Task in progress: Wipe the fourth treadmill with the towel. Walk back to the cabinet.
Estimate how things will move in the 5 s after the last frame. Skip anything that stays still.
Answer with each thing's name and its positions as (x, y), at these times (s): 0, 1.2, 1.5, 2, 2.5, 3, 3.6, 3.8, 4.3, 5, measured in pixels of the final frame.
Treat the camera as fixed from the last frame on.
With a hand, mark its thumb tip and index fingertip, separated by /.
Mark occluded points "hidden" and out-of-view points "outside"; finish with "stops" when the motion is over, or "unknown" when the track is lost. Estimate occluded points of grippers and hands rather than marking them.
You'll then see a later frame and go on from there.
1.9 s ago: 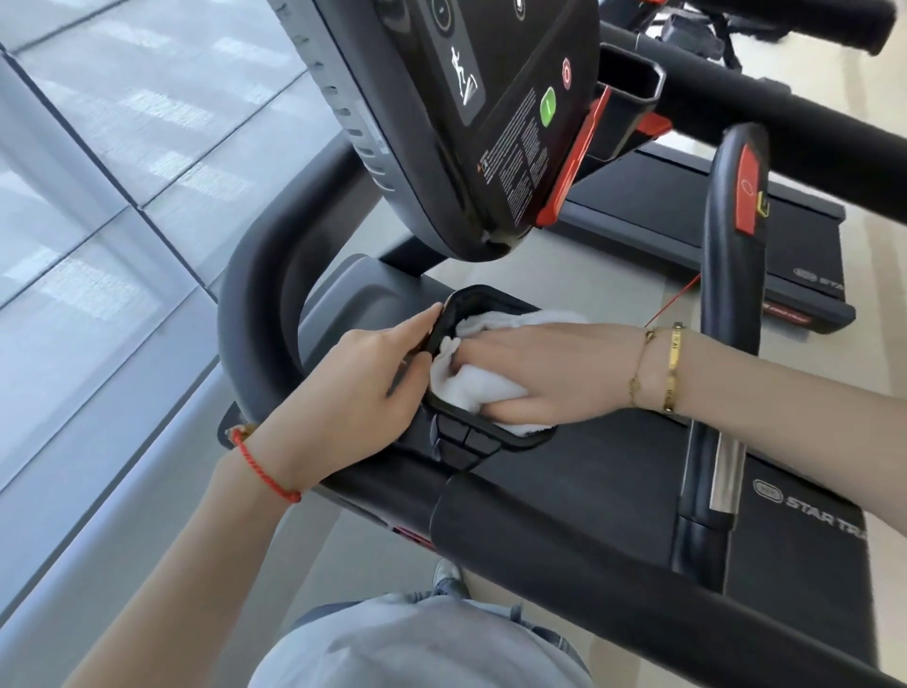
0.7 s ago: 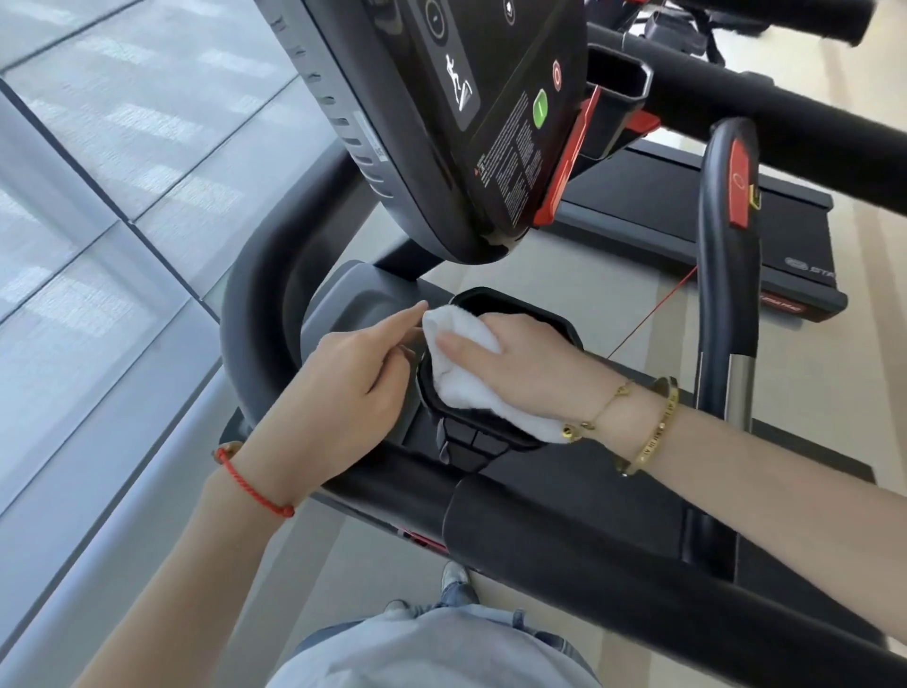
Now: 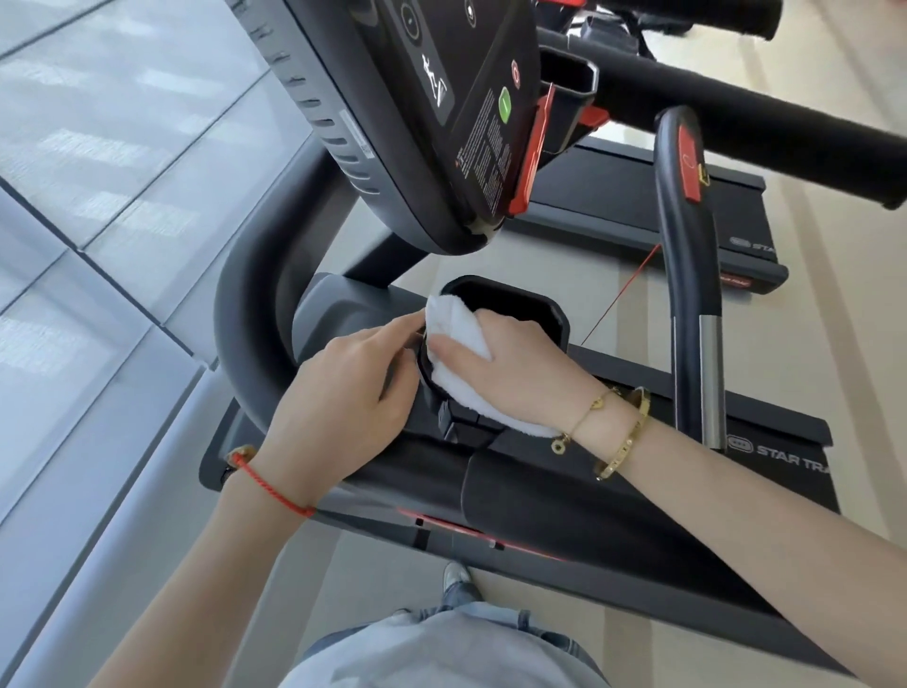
white towel: (471, 366) (610, 544) (724, 563) outside outside outside outside outside outside outside
left hand: (406, 352)/(442, 307) (505, 507)/(528, 456) (591, 538)/(610, 488) (807, 592)/(791, 550) outside outside outside outside outside outside
right hand: (432, 331)/(462, 356) (554, 549)/(580, 494) (662, 563)/(692, 526) outside outside outside outside outside outside outside

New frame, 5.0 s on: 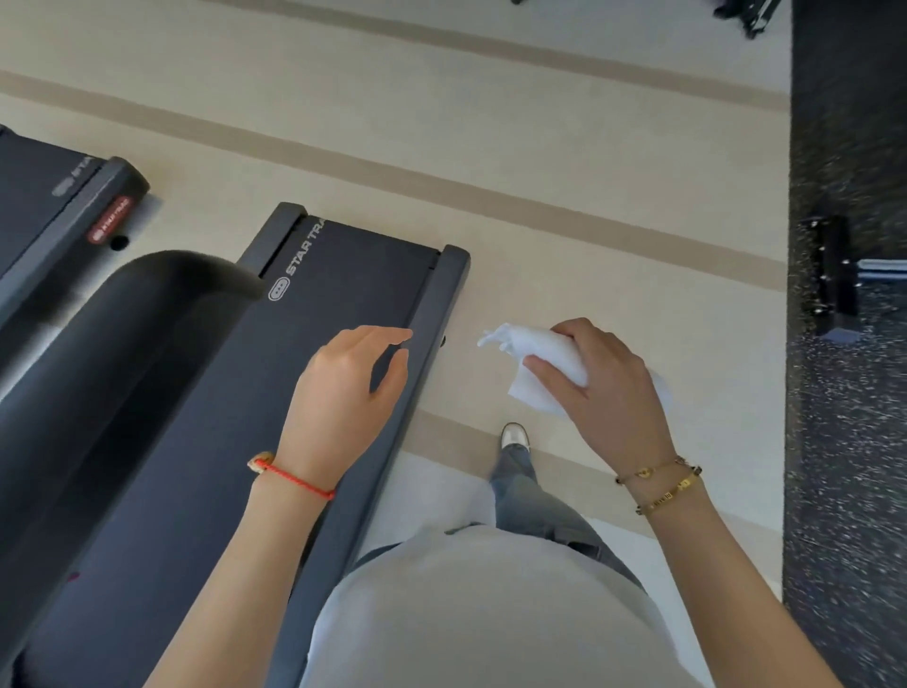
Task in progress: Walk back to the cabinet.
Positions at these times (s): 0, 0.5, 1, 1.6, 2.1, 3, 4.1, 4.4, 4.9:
white towel: (556, 366) (658, 196) (654, 75) outside outside outside outside outside outside
left hand: (396, 355)/(403, 333) (518, 183)/(524, 168) (541, 60)/(546, 53) outside outside outside outside outside outside
right hand: (537, 357)/(553, 351) (642, 186)/(652, 186) (642, 65)/(651, 69) outside outside outside outside outside outside

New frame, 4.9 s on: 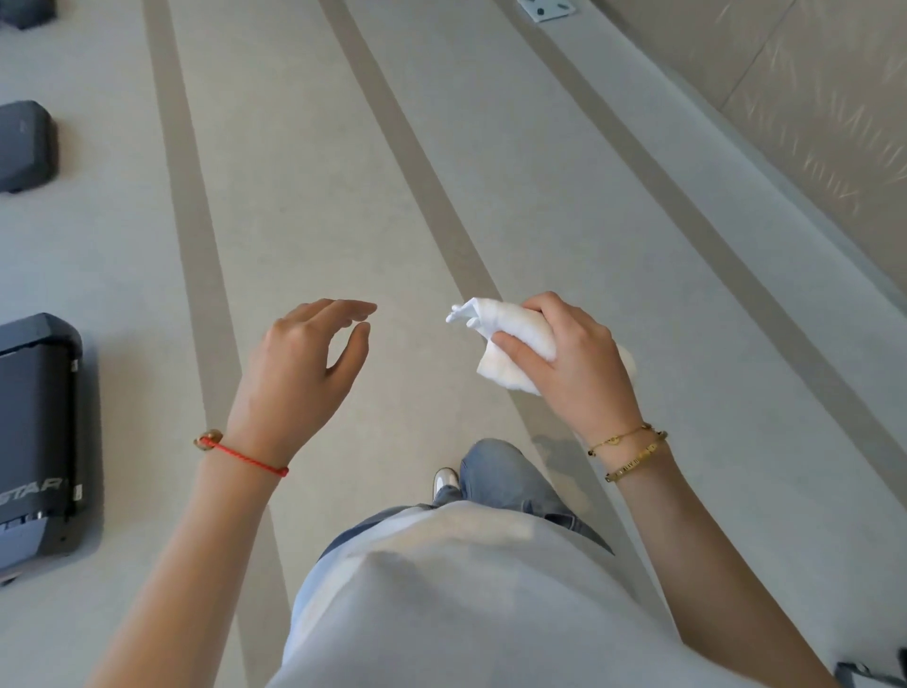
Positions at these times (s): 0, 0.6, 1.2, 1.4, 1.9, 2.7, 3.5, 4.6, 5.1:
white towel: (522, 342) (480, 81) outside outside outside outside outside outside outside
left hand: (360, 326)/(371, 311) (365, 64)/(371, 62) outside outside outside outside outside outside outside
right hand: (502, 334)/(524, 328) (467, 71)/(484, 78) outside outside outside outside outside outside outside

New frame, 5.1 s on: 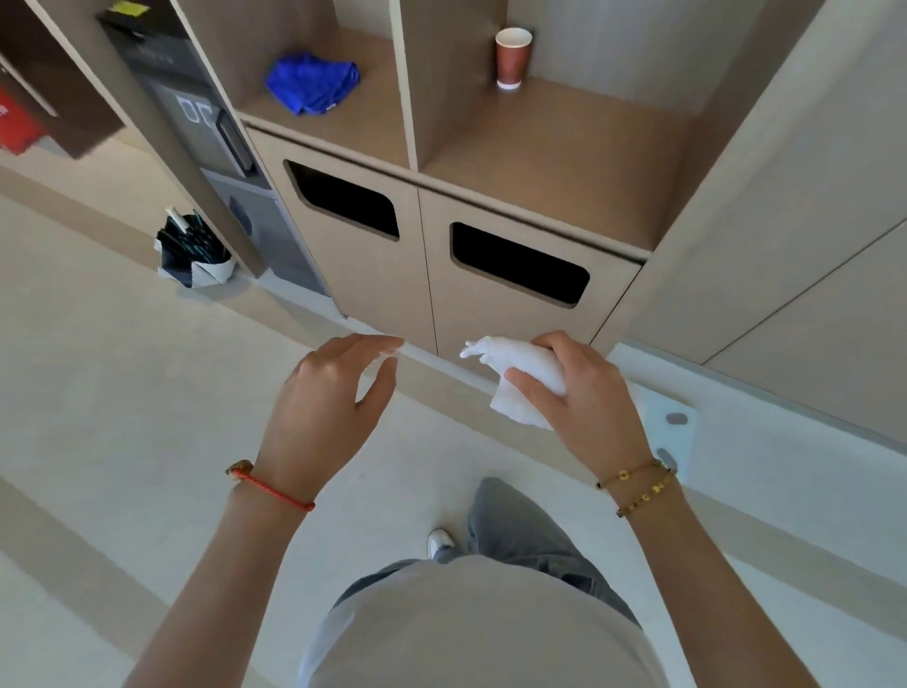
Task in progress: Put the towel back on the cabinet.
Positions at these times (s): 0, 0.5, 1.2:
white towel: (530, 377) (569, 204) (590, 167)
left hand: (383, 364)/(394, 343) (459, 172)/(468, 162) (514, 147)/(520, 143)
right hand: (513, 370)/(533, 359) (553, 193)/(571, 192) (573, 160)/(589, 159)

